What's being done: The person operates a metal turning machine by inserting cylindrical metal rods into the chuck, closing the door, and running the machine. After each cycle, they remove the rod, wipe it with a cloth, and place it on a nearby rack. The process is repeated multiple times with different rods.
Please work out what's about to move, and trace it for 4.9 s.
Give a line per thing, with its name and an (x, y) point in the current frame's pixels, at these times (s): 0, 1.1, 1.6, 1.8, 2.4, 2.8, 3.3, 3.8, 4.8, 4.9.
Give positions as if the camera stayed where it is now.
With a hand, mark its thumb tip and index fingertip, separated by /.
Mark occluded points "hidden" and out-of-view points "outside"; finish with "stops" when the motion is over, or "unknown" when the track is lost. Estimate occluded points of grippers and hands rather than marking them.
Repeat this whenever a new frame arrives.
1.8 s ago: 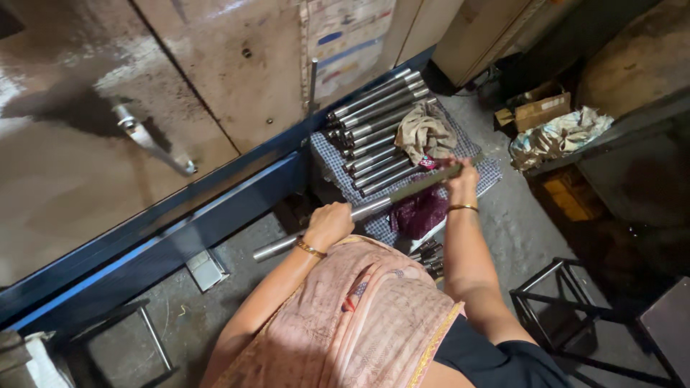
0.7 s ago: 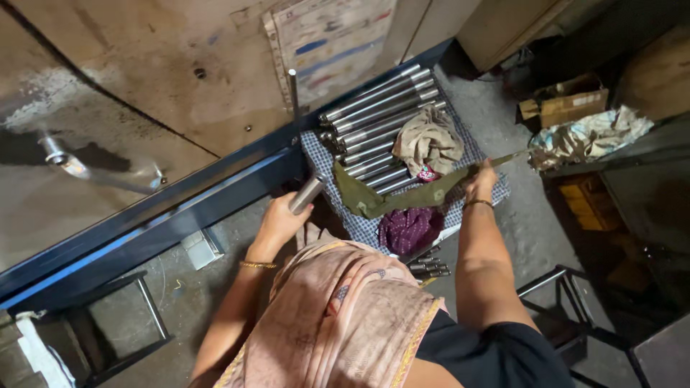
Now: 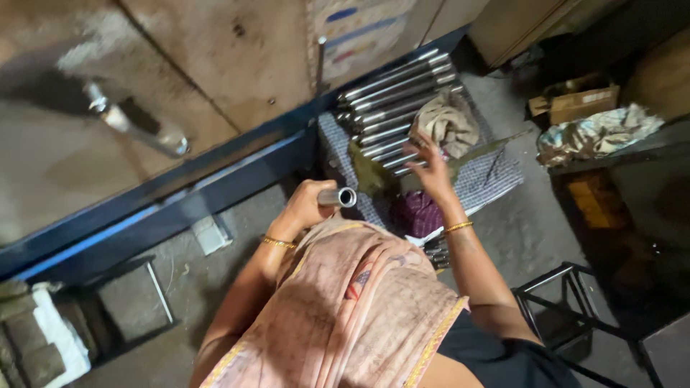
shiny hollow steel rod: (327, 198) (229, 343) (206, 374) (199, 381) (167, 364) (201, 349) (169, 320) (197, 335) (266, 248) (307, 240)
left hand: (341, 204)/(334, 199) (248, 332)/(241, 323) (233, 348)/(220, 338) (227, 355)/(218, 341) (197, 349)/(186, 345) (217, 342)/(213, 330) (131, 310)/(148, 321) (207, 275)/(215, 291) (284, 245)/(283, 247) (316, 234)/(310, 231)
right hand: (408, 163)/(416, 137) (245, 360)/(220, 346) outside outside (205, 376)/(188, 368) (208, 368)/(186, 345) (230, 325)/(217, 293) outside (287, 300)/(292, 249) (318, 288)/(322, 260)

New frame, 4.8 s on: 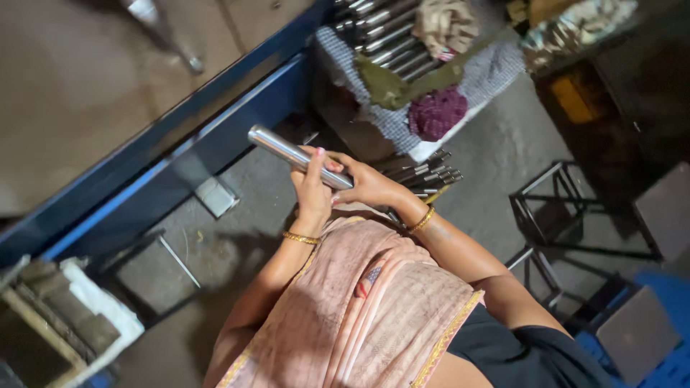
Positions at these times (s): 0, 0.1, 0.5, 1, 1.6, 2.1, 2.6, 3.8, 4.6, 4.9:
shiny hollow steel rod: (301, 158) (336, 148) (429, 160) (461, 167) (449, 159) (443, 151) (421, 120) (414, 119) (413, 122) (439, 109)
purple dotted cloth: (437, 113) (437, 113) (437, 113) (462, 102) (463, 85) stops
left hand: (319, 151)/(317, 155) (348, 135)/(341, 135) (404, 138)/(400, 118) (463, 107)/(464, 94) (413, 126)/(404, 110) (408, 126)/(401, 116) (378, 74)/(383, 94) (390, 74)/(391, 91) (392, 61)/(392, 87) (406, 109)/(400, 120)
right hand: (332, 205)/(324, 158) (354, 195)/(351, 170) (423, 192)/(429, 184) (444, 191)/(451, 193) (437, 184)/(444, 185) (434, 178)/(443, 178) (429, 150)/(438, 144) (428, 151)/(430, 144) (426, 147)/(435, 140) (436, 142)/(446, 141)

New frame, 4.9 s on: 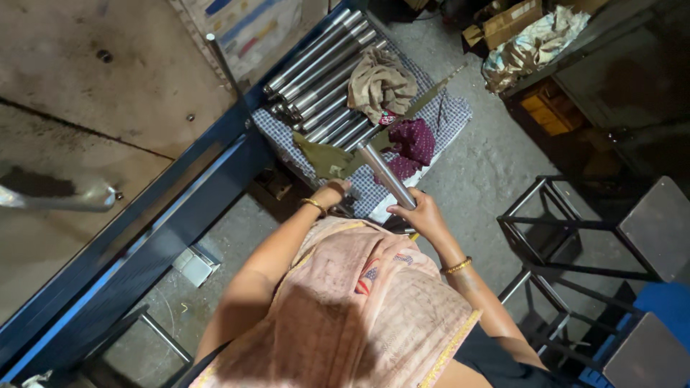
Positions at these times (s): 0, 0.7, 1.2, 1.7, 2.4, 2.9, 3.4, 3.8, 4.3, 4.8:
shiny hollow steel rod: (387, 176) (354, 174) (274, 197) (213, 250) (179, 333) (158, 377) outside outside outside outside
left hand: (358, 174)/(356, 183) (353, 185)/(360, 175) (225, 176)/(234, 189) (113, 278)/(126, 282) outside outside outside outside outside outside
right hand: (388, 210)/(400, 205) (364, 209)/(374, 204) (313, 227)/(306, 208) (292, 257)/(294, 242) (260, 313)/(254, 303) (222, 324)/(213, 317) outside/(94, 373) outside outside outside

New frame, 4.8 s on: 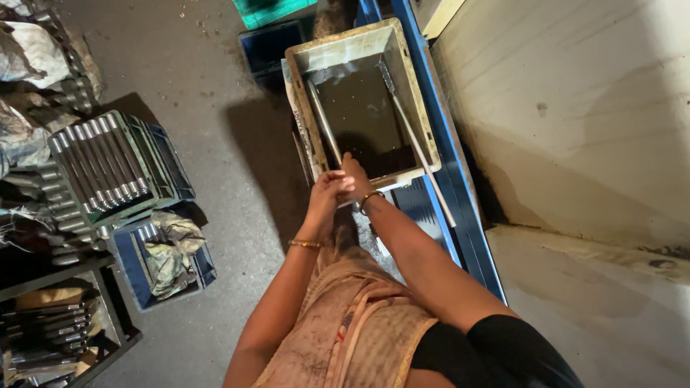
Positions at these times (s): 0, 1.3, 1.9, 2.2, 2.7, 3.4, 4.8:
left hand: (344, 180)/(341, 174) (364, 226)/(370, 218) (404, 315)/(409, 310) (481, 380)/(476, 384) outside outside outside
right hand: (335, 168)/(344, 160) (386, 234)/(389, 219) (478, 358)/(483, 346) outside outside outside outside

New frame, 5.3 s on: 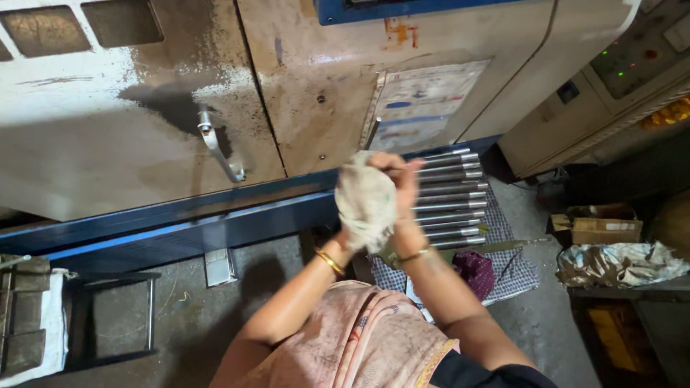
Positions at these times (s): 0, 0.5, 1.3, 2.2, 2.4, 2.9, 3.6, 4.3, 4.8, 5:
beige rag with pink patch: (367, 202) (337, 190) (385, 206) (436, 206) stops
left hand: (385, 187)/(382, 168) (359, 185)/(357, 169) (397, 230)/(401, 210) (234, 36)/(225, 12) (237, 19)/outside (238, 27)/outside (244, 45)/outside (250, 46)/outside stops
right hand: (426, 164)/(387, 162) (365, 177)/(358, 145) (415, 170)/(405, 169) (320, 117)/(320, 100) (259, 54)/(258, 27) (255, 23)/(249, 3) (264, 17)/(260, 1) (267, 18)/(263, 1) stops

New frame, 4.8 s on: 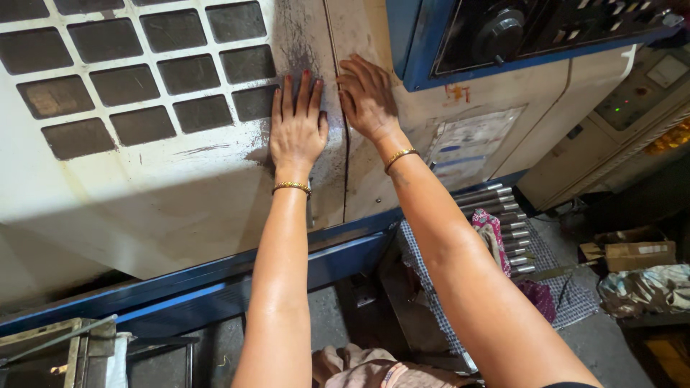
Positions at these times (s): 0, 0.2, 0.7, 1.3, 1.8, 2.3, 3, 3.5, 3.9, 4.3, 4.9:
left hand: (324, 114)/(317, 79) (325, 115)/(317, 79) (324, 115)/(317, 78) (348, 129)/(323, 78) (346, 127)/(322, 77) (345, 127)/(322, 78) (345, 127)/(322, 78) (345, 127)/(316, 77) (347, 127)/(319, 79) (334, 120)/(318, 77) (342, 123)/(320, 80)
right hand: (342, 92)/(340, 81) (342, 92)/(340, 81) (341, 90)/(343, 56) (329, 102)/(343, 51) (327, 106)/(338, 54) (327, 106)/(339, 53) (327, 105)/(339, 54) (327, 101)/(341, 53) (327, 101)/(338, 56) (326, 99)/(345, 51) (327, 101)/(346, 51)

